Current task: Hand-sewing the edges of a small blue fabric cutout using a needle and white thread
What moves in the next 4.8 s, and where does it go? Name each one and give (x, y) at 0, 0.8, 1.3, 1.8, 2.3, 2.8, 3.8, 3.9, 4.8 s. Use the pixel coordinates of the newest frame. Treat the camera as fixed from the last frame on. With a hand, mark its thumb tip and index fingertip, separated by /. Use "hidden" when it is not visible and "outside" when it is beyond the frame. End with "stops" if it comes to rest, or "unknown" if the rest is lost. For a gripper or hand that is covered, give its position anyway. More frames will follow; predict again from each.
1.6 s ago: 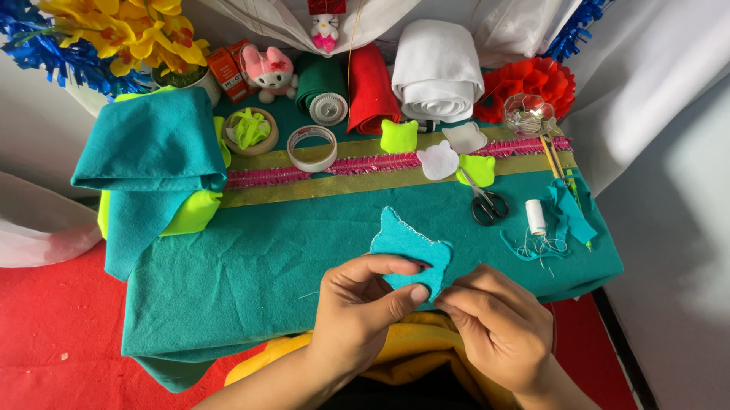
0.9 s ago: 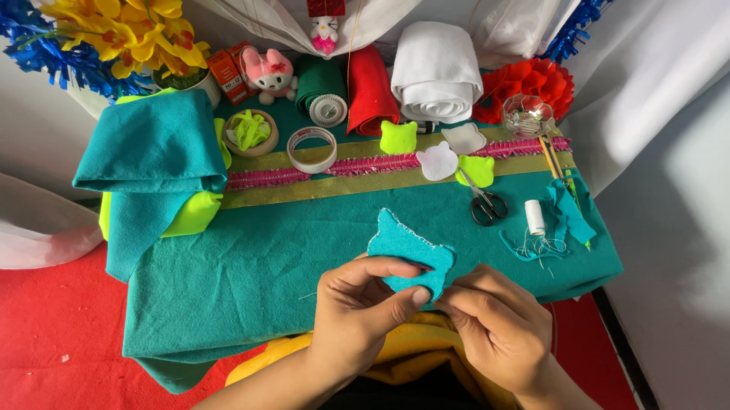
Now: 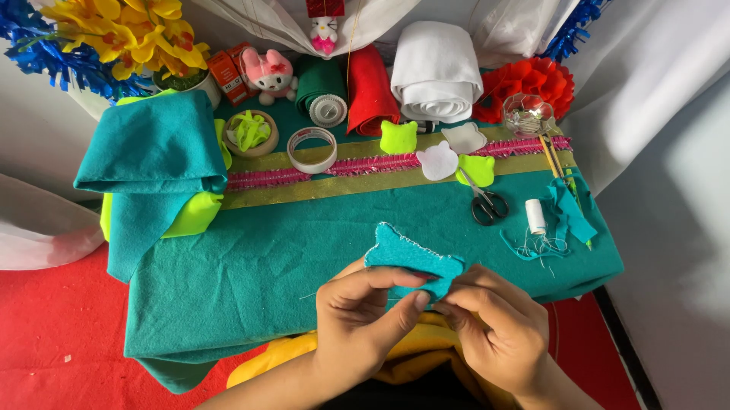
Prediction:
blue cat-shaped fabric cutout: (414, 259) (415, 255) (414, 252) (418, 250) (420, 252) (409, 248) (408, 244) (410, 245) (403, 245)
sewing needle with white thread: hidden hidden hidden (451, 286) (515, 278) (662, 253) (521, 274) (480, 302) (441, 319)
left hand: (427, 300)/(422, 285) (428, 297)/(418, 277) (427, 288)/(415, 268) (428, 286)/(422, 260) (430, 289)/(423, 261) (410, 280)/(409, 254) (415, 287)/(407, 254) (417, 292)/(409, 256) (429, 306)/(404, 259)
right hand: (439, 299)/(442, 303) (441, 296)/(449, 292) (435, 304)/(459, 277) (460, 289)/(458, 292) (537, 287)/(542, 283) (664, 258)/(677, 263) (543, 289)/(540, 288) (498, 303)/(499, 300) (452, 336)/(443, 327)

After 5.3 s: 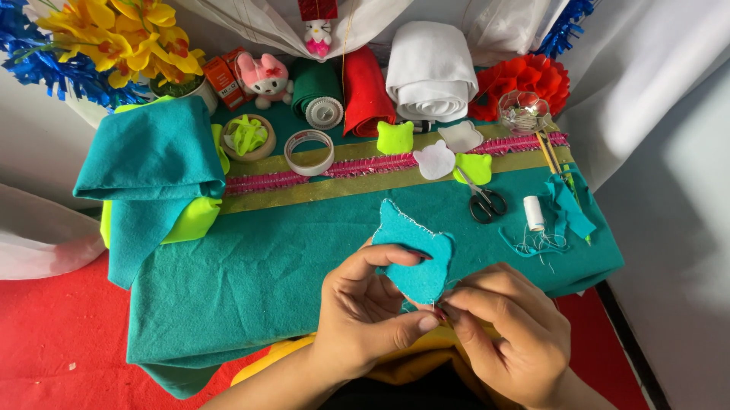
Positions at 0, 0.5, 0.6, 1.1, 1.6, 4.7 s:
blue cat-shaped fabric cutout: (413, 252) (416, 254) (416, 255) (420, 256) (423, 243) (399, 239)
sewing needle with white thread: (437, 307) (435, 310) (435, 310) (440, 309) (435, 296) (673, 267)
left hand: (434, 325)/(417, 266) (434, 332)/(417, 267) (433, 331)/(417, 268) (443, 324)/(423, 270) (431, 320)/(426, 249) (382, 303)/(397, 238)
right hand: (458, 302)/(450, 296) (454, 299)/(444, 301) (453, 299)/(443, 301) (449, 302)/(449, 304) (446, 289)/(455, 278) (685, 293)/(687, 283)

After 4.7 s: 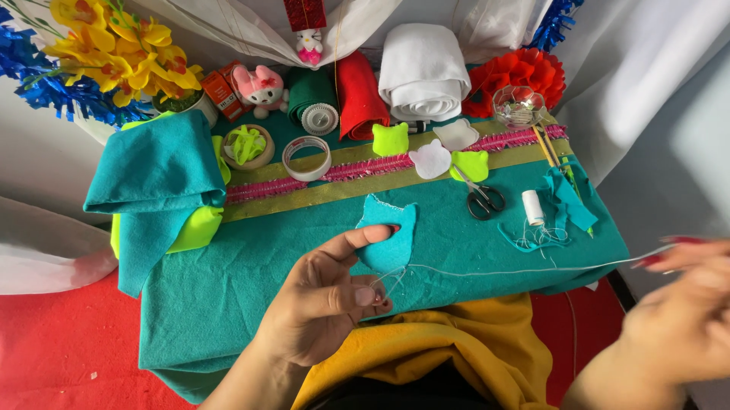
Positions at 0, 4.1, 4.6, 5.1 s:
blue cat-shaped fabric cutout: (386, 235) (374, 229) (351, 216) (355, 225)
sewing needle with white thread: (662, 251) hidden hidden (605, 270)
left hand: (370, 296)/(386, 234) (380, 254)/(373, 234) (358, 234)/(353, 222) (367, 252)/(362, 233)

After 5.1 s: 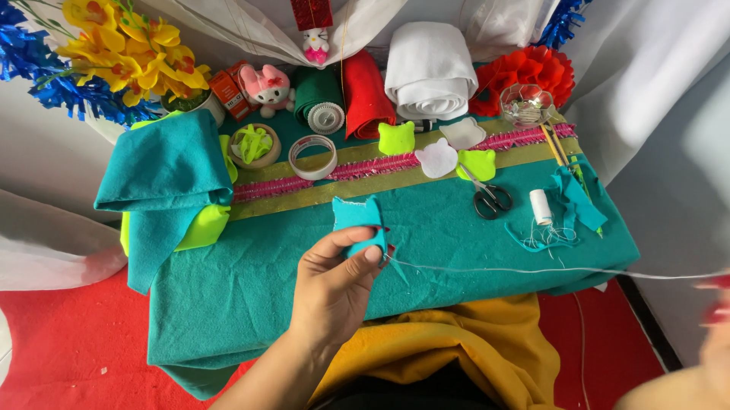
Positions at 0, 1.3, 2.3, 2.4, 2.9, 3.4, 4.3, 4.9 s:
blue cat-shaped fabric cutout: (360, 225) (399, 252) (405, 252) (402, 250) (403, 233) (391, 206) (367, 187) (356, 182)
sewing needle with white thread: (616, 272) (435, 290) (438, 289) (437, 287) (428, 279) (522, 242) hidden hidden
left hand: (373, 253)/(367, 233) (430, 318)/(416, 269) (424, 289)/(424, 266) (423, 289)/(420, 263) (405, 268)/(420, 245) (410, 240)/(412, 218) (351, 213)/(365, 191) (346, 214)/(356, 191)
right hand: (634, 280)/(600, 290) (462, 282)/(448, 278) (450, 277)/(441, 279) (446, 278)/(442, 284) (433, 267)/(427, 261) (522, 242)/(527, 240) unknown

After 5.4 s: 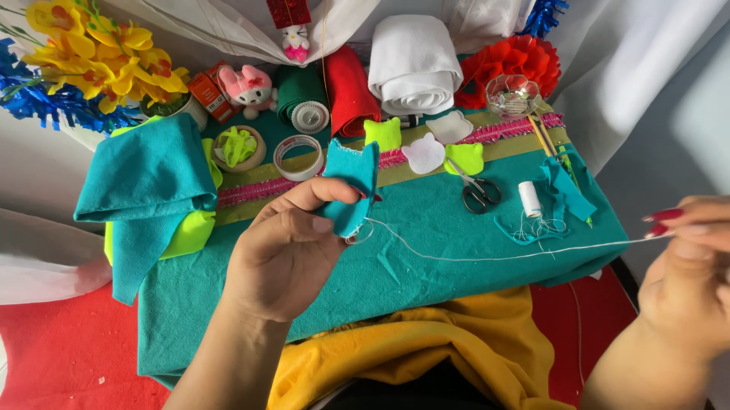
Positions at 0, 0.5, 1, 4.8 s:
blue cat-shaped fabric cutout: (348, 187) (387, 184) (395, 180) (395, 264)
sewing needle with white thread: (652, 237) (456, 244) (444, 236) hidden
left hand: (324, 227)/(352, 197) (370, 254)/(406, 190) (370, 243)/(412, 180) (398, 266)/(398, 251)
right hand: (697, 243)/(687, 233) (488, 238)/(473, 232) (462, 254)/(456, 254) unknown

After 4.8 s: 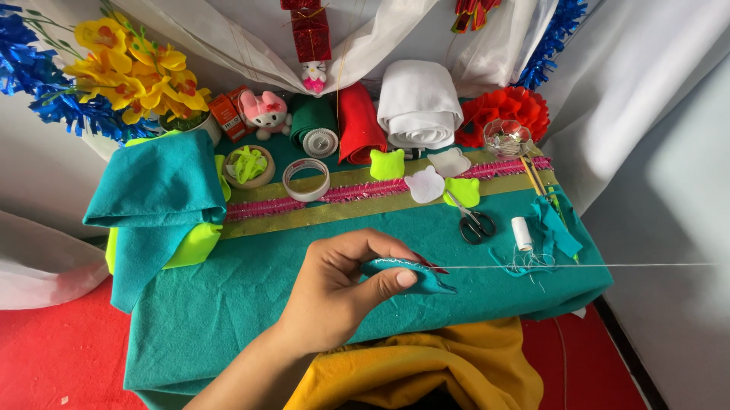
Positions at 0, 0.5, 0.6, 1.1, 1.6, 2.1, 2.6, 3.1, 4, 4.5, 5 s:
blue cat-shaped fabric cutout: (411, 277) (413, 272) (412, 274) (434, 283) (428, 286) (429, 276) (399, 258) (384, 305) (427, 342) (425, 339) (423, 329)
sewing needle with white thread: hidden hidden hidden (522, 345) (438, 293) (440, 280) (438, 321) (529, 249) (452, 310) (447, 313) (456, 314)
left hand: (414, 278)/(413, 265) (419, 275)/(419, 267) (420, 274)/(418, 268) (437, 289)/(422, 273) (428, 291)/(419, 272) (428, 284)/(423, 268) (394, 263)/(369, 226) (391, 279)/(396, 221) (437, 336)/(433, 251) (435, 335)/(432, 248) (439, 322)/(434, 246)

